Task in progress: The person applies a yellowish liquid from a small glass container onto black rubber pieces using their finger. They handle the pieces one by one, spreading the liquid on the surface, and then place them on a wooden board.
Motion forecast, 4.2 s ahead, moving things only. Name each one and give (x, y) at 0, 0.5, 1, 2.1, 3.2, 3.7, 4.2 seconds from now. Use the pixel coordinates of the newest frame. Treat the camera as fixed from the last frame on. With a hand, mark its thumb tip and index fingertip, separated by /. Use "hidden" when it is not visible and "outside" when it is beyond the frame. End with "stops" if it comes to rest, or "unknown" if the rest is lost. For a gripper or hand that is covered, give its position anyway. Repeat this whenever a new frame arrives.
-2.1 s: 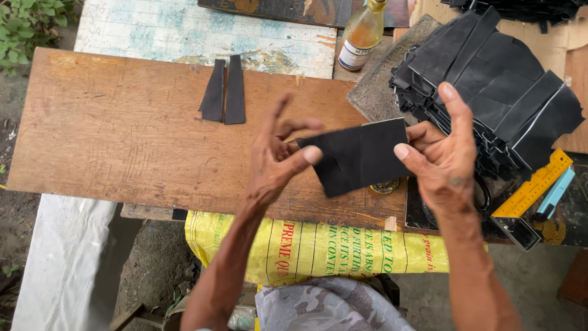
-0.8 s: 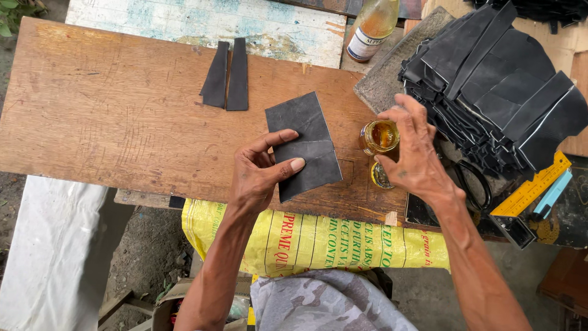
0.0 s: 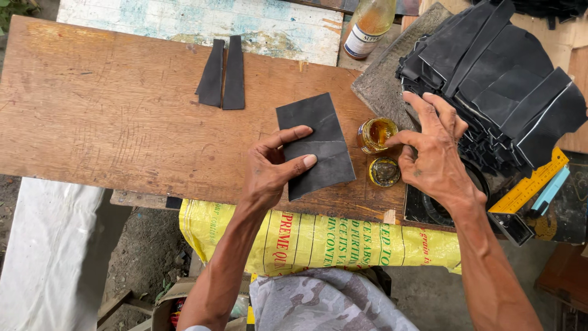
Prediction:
wide black rubber piece: (316, 145) (319, 143) (334, 150) (355, 159) (343, 141) (337, 135) (330, 130)
left hand: (311, 161)/(307, 132) (317, 160)/(311, 131) (334, 169)/(332, 133) (358, 186)/(356, 138) (346, 167)/(339, 121) (343, 162)/(332, 115) (338, 154)/(324, 110)
right hand: (410, 153)/(392, 147) (407, 150)/(387, 146) (386, 159)/(383, 145) (397, 150)/(396, 122) (392, 174)/(381, 137) (382, 180)/(374, 140) (360, 172)/(367, 152)

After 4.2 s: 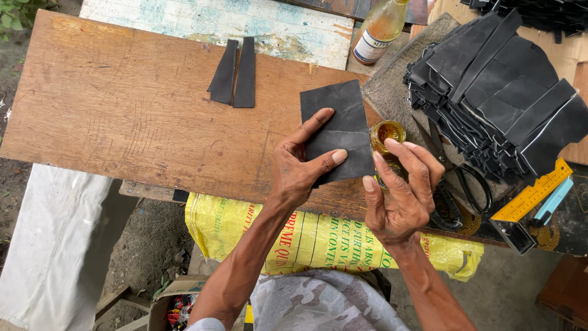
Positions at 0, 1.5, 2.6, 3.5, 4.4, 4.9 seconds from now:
wide black rubber piece: (337, 131) (345, 149) (335, 127) (288, 74) stops
left hand: (344, 156)/(332, 112) (341, 171)/(345, 126) (311, 157)/(278, 134) (281, 93)/(269, 105) (278, 45)/(293, 12) (283, 41)/(304, 25)
right hand: (365, 173)/(373, 154) (382, 177)/(378, 127) (359, 116)/(401, 64) (409, 166)/(396, 154) (412, 160)/(397, 150) (409, 159)/(394, 147)

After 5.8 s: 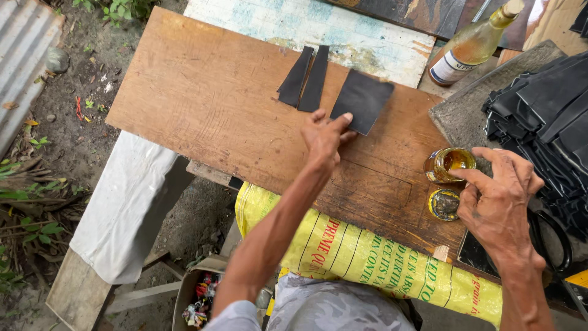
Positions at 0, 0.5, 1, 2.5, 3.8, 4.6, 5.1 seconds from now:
wide black rubber piece: (362, 101) (350, 89) (347, 85) stops
narrow black rubber strip: hidden hidden hidden outside (497, 131) (477, 210) (467, 205)
left hand: (348, 117)/(325, 110) (341, 112)/(319, 112) (338, 109)/(318, 112) outside (485, 144)/(495, 117) (468, 232)/(495, 167) (459, 226)/(483, 163)
right hand: (469, 191)/(455, 178) (471, 195)/(456, 180) (470, 191)/(454, 181) (473, 194)/(509, 167) outside (517, 200)/(523, 168) (508, 200)/(514, 163)

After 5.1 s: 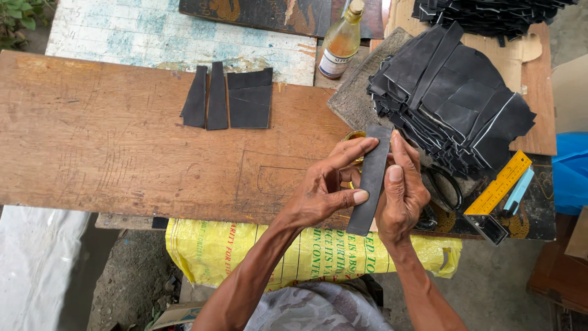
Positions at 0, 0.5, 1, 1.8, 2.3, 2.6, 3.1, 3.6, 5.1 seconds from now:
narrow black rubber strip: (370, 180) (358, 166) (362, 181) (319, 145) (322, 149) (328, 155) (331, 148) (327, 143) (319, 169)
left hand: (368, 200)/(373, 142) (356, 189)/(357, 129) (359, 202)/(365, 144) (323, 182)/(318, 134) (323, 190)/(318, 138) (328, 194)/(326, 141) (334, 190)/(328, 135) (332, 184)/(324, 131) (317, 183)/(316, 160)
right hand: (398, 168)/(395, 137) (380, 187)/(373, 160) (390, 169)/(382, 141) (379, 167)/(360, 156) (375, 164)/(369, 154) (365, 162)/(367, 150) (349, 175)/(344, 147) (348, 186)/(341, 156) (382, 161)/(372, 148)

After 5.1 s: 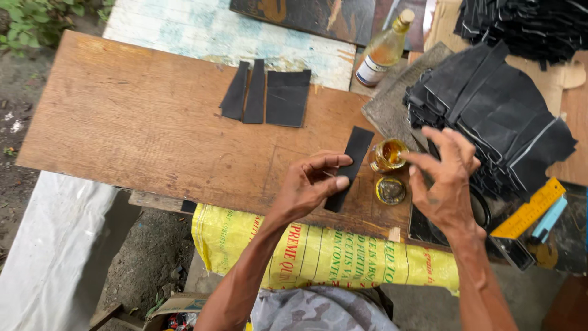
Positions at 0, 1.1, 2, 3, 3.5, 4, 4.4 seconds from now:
narrow black rubber strip: (349, 169) (338, 186) (362, 187) (359, 173) (356, 160) (366, 148) (360, 144)
left hand: (345, 183)/(347, 160) (332, 199)/(338, 166) (357, 204)/(365, 159) (356, 193)/(360, 147) (353, 194)/(353, 147) (367, 188)/(362, 133) (363, 185)/(356, 130)
right hand: (413, 169)/(404, 155) (398, 166)/(405, 150) (382, 186)/(380, 159) (387, 193)/(381, 168) (394, 168)/(397, 161) (382, 174)/(386, 143) (380, 188)/(376, 158)

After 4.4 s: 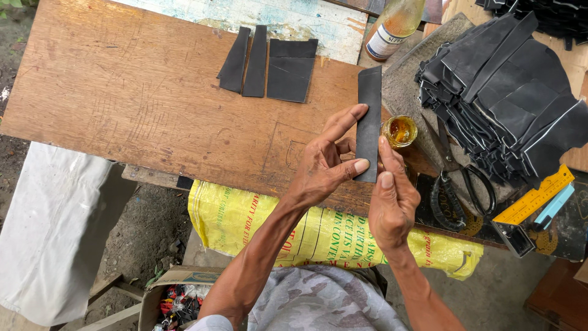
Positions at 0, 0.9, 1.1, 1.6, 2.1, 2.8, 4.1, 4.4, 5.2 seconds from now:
narrow black rubber strip: (368, 124) (362, 117) (364, 121) (380, 151) (374, 165) (368, 134) (333, 71) (330, 69) (329, 73)
left hand: (370, 169)/(364, 108) (367, 159)/(358, 101) (365, 160)/(358, 105) (366, 187)/(380, 133) (353, 195)/(378, 144) (362, 172)/(362, 123) (326, 98)/(311, 105) (320, 99)/(307, 109) (317, 118)/(316, 99)
right hand: (388, 172)/(384, 140) (377, 183)/(376, 153) (383, 190)/(376, 158) (398, 168)/(400, 126) (408, 168)/(425, 125) (377, 185)/(408, 141) (350, 97)/(372, 45) (343, 101)/(361, 45) (525, 138)/(524, 129)

